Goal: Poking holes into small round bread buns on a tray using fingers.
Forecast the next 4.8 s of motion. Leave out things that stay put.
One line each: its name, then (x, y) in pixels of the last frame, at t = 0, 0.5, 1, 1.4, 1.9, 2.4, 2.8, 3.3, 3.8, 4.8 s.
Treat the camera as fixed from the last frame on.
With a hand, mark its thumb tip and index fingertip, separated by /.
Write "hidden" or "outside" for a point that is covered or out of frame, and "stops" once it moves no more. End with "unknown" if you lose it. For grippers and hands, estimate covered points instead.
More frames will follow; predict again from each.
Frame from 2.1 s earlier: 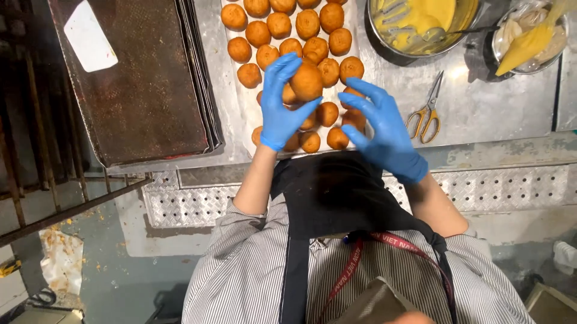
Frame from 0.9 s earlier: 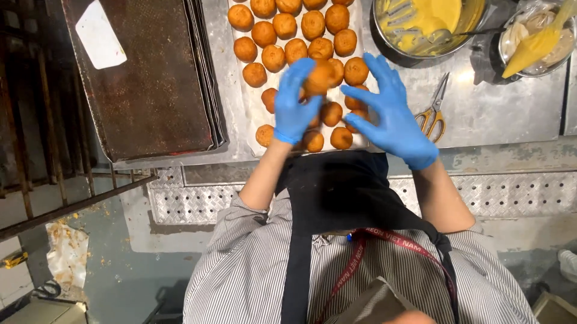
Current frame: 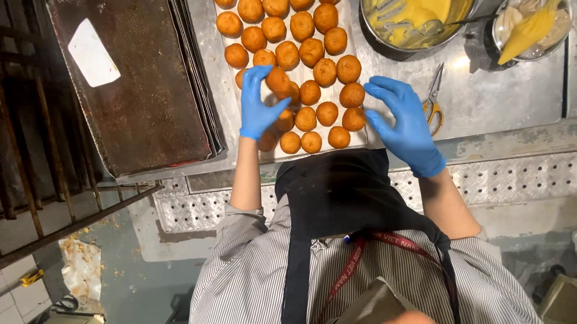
round darker golden bun: (278, 81) (341, 89) (327, 86) (308, 89) (282, 94) stops
round golden bun: (289, 93) (289, 93) (289, 93) (289, 93) (337, 84) (367, 91) (324, 78) (291, 86) stops
round golden bun: (309, 92) (309, 92) (309, 92) (309, 92) (309, 92) (309, 92) (311, 92) (313, 92) (359, 82) (377, 102)
left hand: (287, 100)/(272, 68) (340, 108)/(337, 80) (322, 101)/(318, 72) (282, 108)/(281, 82) (344, 99)/(328, 66) (363, 99)/(368, 81) (324, 93)/(322, 66) (307, 100)/(314, 78) (364, 104)/(352, 62) (376, 125)/(371, 82)
right hand: (366, 114)/(364, 88) (337, 130)/(341, 98) (346, 123)/(344, 92) (373, 116)/(373, 85) (356, 126)/(359, 94) (344, 124)/(365, 101) (371, 118)/(372, 90) (382, 117)/(384, 89) (360, 122)/(365, 92) (376, 113)/(387, 79)

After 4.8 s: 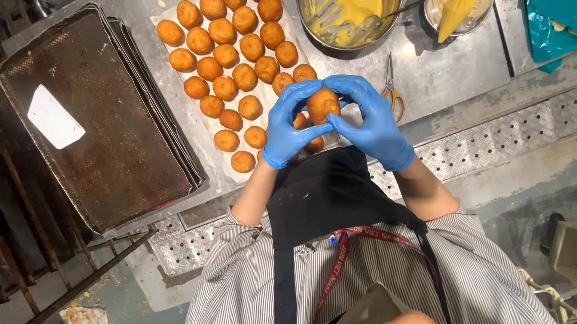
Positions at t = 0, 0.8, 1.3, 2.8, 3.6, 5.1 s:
round golden bun: (323, 104) (330, 97) (325, 94) hidden hidden (274, 110)
round golden bun: (282, 84) (282, 84) (282, 84) (285, 85) (311, 90) (280, 89)
round golden bun: (305, 74) (305, 74) (305, 74) (305, 74) (305, 74) (321, 68)
left hand: (333, 124)/(317, 87) (339, 120)/(330, 80) (338, 110)/(323, 80) (286, 103)/(282, 77) (318, 94)/(307, 81) (320, 87)/(316, 57)
right hand: (328, 114)/(329, 82) (335, 106)/(341, 69) (335, 106)/(342, 84) (347, 109)/(343, 81) (311, 121)/(308, 106) (352, 106)/(350, 81)

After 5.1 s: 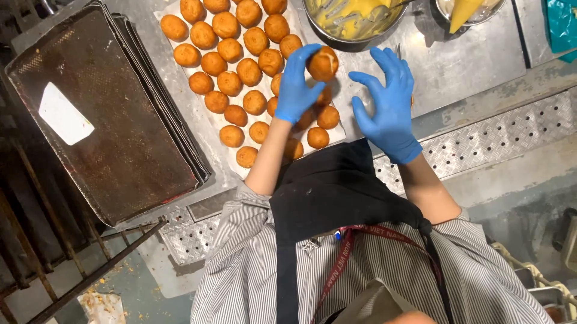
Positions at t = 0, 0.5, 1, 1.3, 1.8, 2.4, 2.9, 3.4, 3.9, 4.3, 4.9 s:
round golden bun: (323, 63) (300, 74) stops
round golden bun: (324, 95) (324, 95) (330, 90) (328, 100) (332, 92) (310, 97) stops
round golden bun: (328, 117) (328, 117) hidden hidden hidden (329, 116) (345, 99) (338, 105) (342, 105) (348, 100) (339, 88)
left hand: (323, 82)/(318, 52) (322, 96)/(330, 83) (340, 112)/(333, 75) (340, 112)/(332, 91) (336, 106)/(334, 78) (326, 132)/(330, 108) (353, 119)/(345, 84) (347, 123)/(338, 89) (348, 126)/(341, 86) (349, 125)/(345, 89) (343, 110)/(337, 79)
right hand: (354, 102)/(352, 76) (370, 101)/(371, 75) (338, 108)/(344, 81) (339, 109)/(340, 94) (346, 114)/(347, 84) (357, 108)/(359, 74) (345, 117)/(341, 97) (340, 124)/(346, 88) (346, 117)/(355, 94) (362, 100)/(361, 82) (343, 113)/(342, 91)

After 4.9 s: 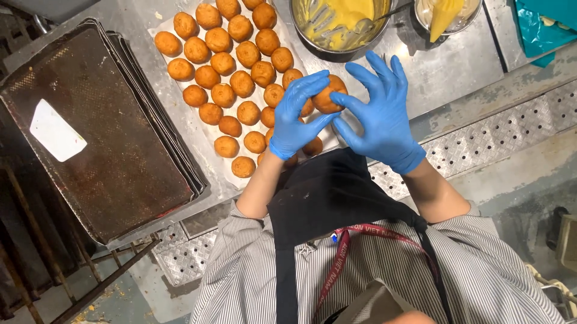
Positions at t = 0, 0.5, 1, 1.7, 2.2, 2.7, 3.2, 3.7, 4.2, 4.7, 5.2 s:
round golden bun: (329, 94) (331, 95) (323, 100) (319, 119) stops
round golden bun: (312, 146) (312, 146) (312, 146) (315, 143) (311, 113) (311, 110) (312, 103) (317, 110) (309, 141) stops
round golden bun: (292, 121) (292, 121) (292, 121) (292, 121) (292, 121) (292, 121) (292, 121) (292, 121) (292, 121) (297, 119) (297, 105)
left hand: (334, 114)/(327, 85) (336, 102)/(335, 85) (322, 113)/(321, 92) (310, 147)/(314, 135) (317, 129)/(303, 103) (328, 117)/(310, 94) (325, 115)/(309, 88) (323, 119)/(316, 97) (309, 148)/(308, 131) (292, 128)/(297, 114) (312, 126)/(301, 95)
right hand: (334, 117)/(332, 96) (328, 125)/(337, 106) (345, 117)/(340, 95) (363, 111)/(365, 86) (343, 120)/(337, 105) (324, 114)/(319, 104) (330, 119)/(321, 111) (339, 118)/(325, 110) (361, 112)/(344, 95) (351, 113)/(341, 96) (332, 123)/(318, 109)

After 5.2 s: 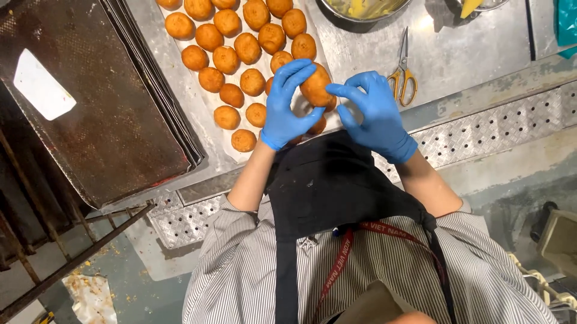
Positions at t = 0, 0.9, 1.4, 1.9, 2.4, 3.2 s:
round golden bun: (316, 85) (314, 86) (304, 101) hidden hidden (358, 43)
round golden bun: hidden hidden hidden (308, 85) (385, 72) (387, 85)
left hand: (321, 106)/(313, 70) (316, 103)/(306, 77) (297, 113)/(301, 92) (318, 102)/(304, 73) (382, 105)/(373, 51) (385, 111)/(382, 63)
right hand: (345, 105)/(332, 88) (342, 99)/(327, 83) (347, 98)/(339, 76) (353, 102)/(346, 85) (390, 101)/(396, 75) (405, 94)/(408, 75)

